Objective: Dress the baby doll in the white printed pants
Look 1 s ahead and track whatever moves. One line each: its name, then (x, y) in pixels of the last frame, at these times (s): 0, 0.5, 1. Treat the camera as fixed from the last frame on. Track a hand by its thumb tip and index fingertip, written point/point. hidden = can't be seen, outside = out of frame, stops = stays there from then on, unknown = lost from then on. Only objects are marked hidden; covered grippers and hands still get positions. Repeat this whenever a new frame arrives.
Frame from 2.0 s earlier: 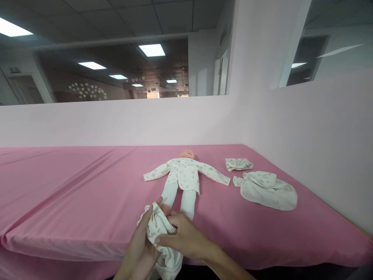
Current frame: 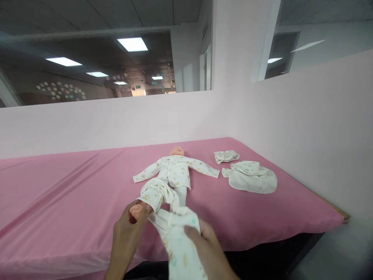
white printed baby pants: (174, 222) (181, 203) (185, 210)
left hand: (146, 205)/(142, 202) (153, 227)/(151, 221) (185, 190)/(178, 191)
right hand: (184, 225)/(179, 224) (208, 205)/(214, 212) (204, 232)/(209, 238)

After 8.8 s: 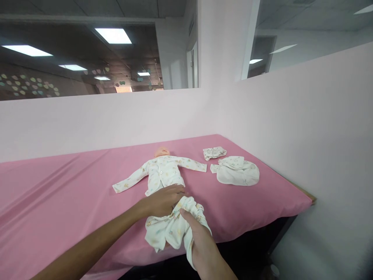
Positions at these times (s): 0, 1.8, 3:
white printed baby pants: (177, 226) (182, 209) (170, 213)
left hand: (173, 202)/(189, 204) (169, 208)/(178, 204) (157, 196)/(150, 203)

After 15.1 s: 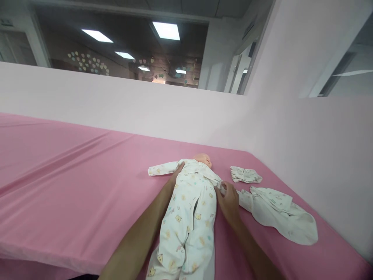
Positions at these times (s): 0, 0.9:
right hand: (217, 185)/(220, 182) (222, 194)/(218, 197)

